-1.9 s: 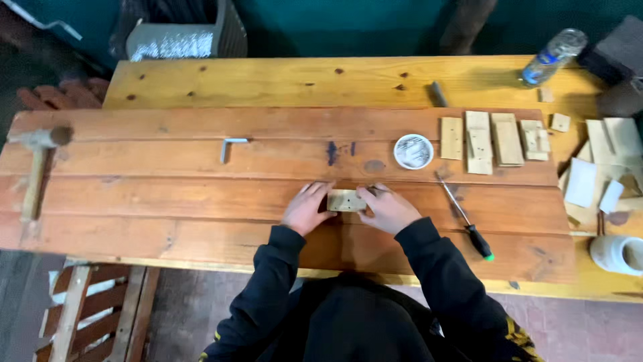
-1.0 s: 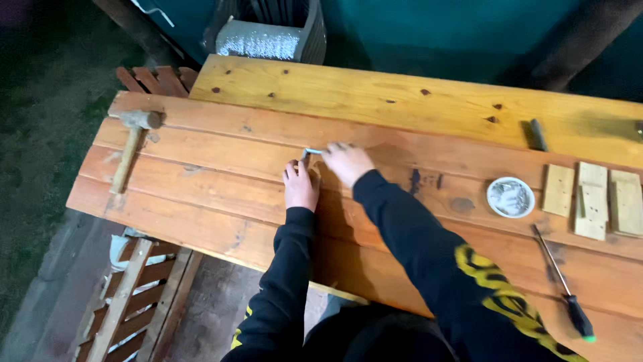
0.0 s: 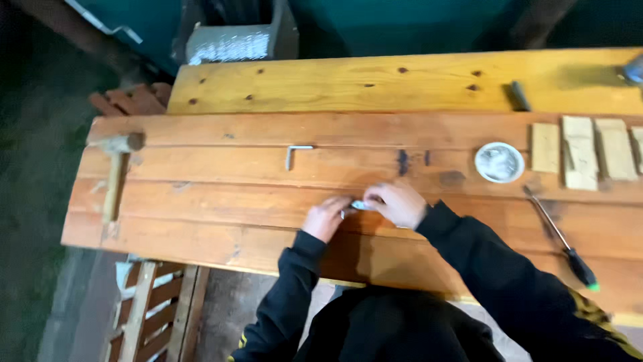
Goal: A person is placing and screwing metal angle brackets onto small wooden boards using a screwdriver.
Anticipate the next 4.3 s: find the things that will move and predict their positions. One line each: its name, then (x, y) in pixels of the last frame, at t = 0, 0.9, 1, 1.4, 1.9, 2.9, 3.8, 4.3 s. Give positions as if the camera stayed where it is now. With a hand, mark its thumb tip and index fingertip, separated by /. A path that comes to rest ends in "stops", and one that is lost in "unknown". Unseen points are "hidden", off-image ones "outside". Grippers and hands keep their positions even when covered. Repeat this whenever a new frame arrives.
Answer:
metal angle bracket: (358, 205) (407, 216) stops
left hand: (347, 207)/(353, 198) (399, 221)/(395, 208) (402, 219)/(397, 208) (396, 215)/(390, 213) (398, 216)/(392, 210) (395, 217)/(392, 209) (407, 228)/(392, 233) (420, 234)/(414, 219)
right hand: (364, 201)/(367, 198) (423, 225)/(423, 220) (422, 224)/(423, 219) (420, 219)/(420, 212) (420, 221)/(419, 210) (420, 222)/(422, 216) (421, 221)/(422, 214) (426, 220)/(428, 211)

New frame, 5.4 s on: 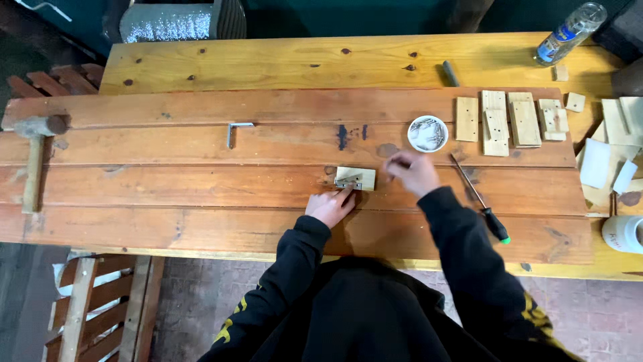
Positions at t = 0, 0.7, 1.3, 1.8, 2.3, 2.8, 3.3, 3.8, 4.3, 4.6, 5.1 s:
metal angle bracket: (347, 184) (347, 183) (347, 184) (346, 184) (340, 180) (334, 176) stops
black and green screwdriver: (483, 205) (483, 205) (483, 205) (483, 205) (483, 205) (482, 203) (450, 184) (373, 169) (373, 171) (369, 169) (359, 158)
left hand: (355, 198)/(352, 187) (352, 198)/(351, 189) (350, 196)/(348, 192) (351, 197)/(350, 191) (356, 190)/(356, 181) (355, 182)/(354, 180) stops
right hand: (389, 164)/(387, 160) (364, 180)/(363, 176) (361, 184)/(364, 182) (358, 186)/(357, 182) (359, 184)/(361, 183) (468, 209)/(497, 200) (431, 183)/(460, 173) (368, 170)/(378, 164) (368, 168)/(379, 163) (368, 166)/(379, 158) (359, 161)/(362, 142)

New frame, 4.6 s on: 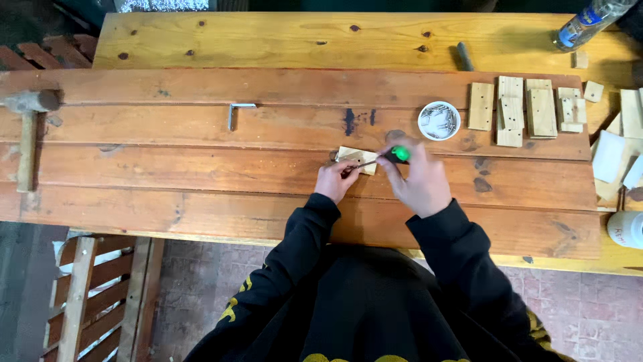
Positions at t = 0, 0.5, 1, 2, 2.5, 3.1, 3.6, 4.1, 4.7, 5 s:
small wooden board with holes: (358, 160) (357, 161) (357, 160) (359, 161) (358, 163) (366, 165) stops
metal angle bracket: (340, 161) (338, 158) (339, 159) (339, 159) (339, 161) (355, 151) (355, 152) (363, 150) stops
black and green screwdriver: (383, 157) (374, 145) (370, 147) (379, 139) (384, 145) (371, 151) (371, 151) (375, 148) stops
right hand: (381, 154)/(393, 146) (373, 148)/(377, 128) (380, 148)/(367, 139) (364, 142)/(386, 125) (405, 135)/(400, 140) (373, 162)/(376, 159) (384, 155)/(382, 155) (385, 153)/(386, 152) (384, 147)/(384, 141) (385, 140)/(394, 137)

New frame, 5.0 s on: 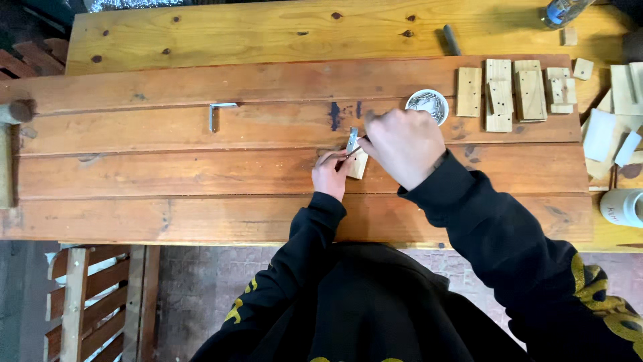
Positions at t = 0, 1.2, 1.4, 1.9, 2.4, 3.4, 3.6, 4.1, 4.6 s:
black and green screwdriver: (360, 147) (348, 162) (347, 167) (350, 121) (353, 145) (372, 163) (423, 193) (534, 191) (419, 115)
left hand: (352, 158)/(346, 158) (357, 160)/(347, 158) (356, 159)/(347, 159) (357, 160)/(347, 159) (355, 158)/(345, 157) (358, 160)/(348, 158) (358, 159)/(348, 157) (372, 181)/(342, 127) (371, 185)/(354, 131)
right hand: (368, 136)/(377, 133) (371, 137)/(384, 140) (376, 141)/(373, 146) (369, 151)/(382, 148) (368, 139)/(374, 144) (371, 144)/(370, 140) (386, 150)/(392, 147) (441, 178)/(451, 176) (444, 129)/(449, 129)

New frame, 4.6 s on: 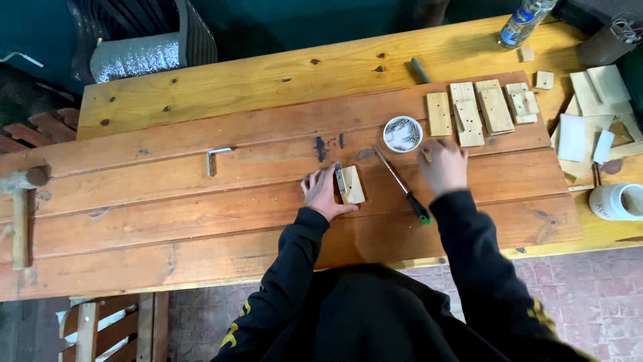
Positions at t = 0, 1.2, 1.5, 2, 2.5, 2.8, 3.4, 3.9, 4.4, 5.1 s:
black and green screwdriver: (406, 190) (406, 190) (406, 190) (406, 190) (406, 190) (406, 190) (406, 190) (407, 191) (380, 164) (355, 161)
left hand: (357, 210)/(336, 162) (354, 205)/(334, 164) (355, 205)/(333, 165) (356, 210)/(333, 165) (355, 205)/(333, 165) (354, 207)/(331, 166) (339, 179)/(335, 174) stops
right hand: (417, 151)/(422, 151) (350, 172)/(348, 167) (342, 178)/(341, 175) (338, 178)/(342, 175) (341, 176)/(343, 173) (337, 176)/(340, 174) (337, 178)/(338, 179) (403, 211)/(424, 202) (388, 157)/(392, 146) (356, 160)/(360, 150)

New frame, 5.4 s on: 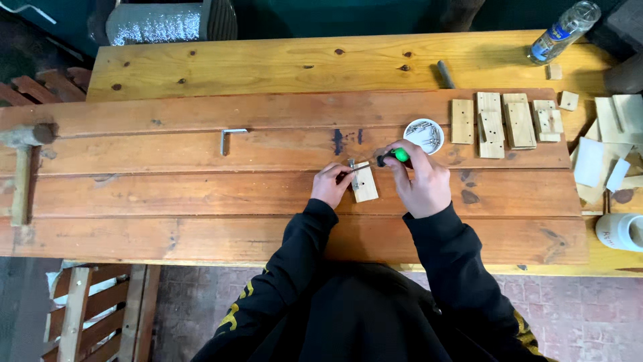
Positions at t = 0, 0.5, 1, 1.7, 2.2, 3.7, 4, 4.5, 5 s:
black and green screwdriver: (385, 159) (364, 152) (366, 147) (362, 155) (366, 148) (368, 143) (359, 151) (369, 154) (361, 158)
right hand: (387, 156)/(391, 146) (371, 150)/(359, 141) (353, 149)/(378, 132) (357, 144)/(380, 133) (353, 157)/(381, 144) (376, 154)/(367, 144) (369, 150)/(364, 159) (366, 151)/(382, 152) (360, 158)/(373, 162)

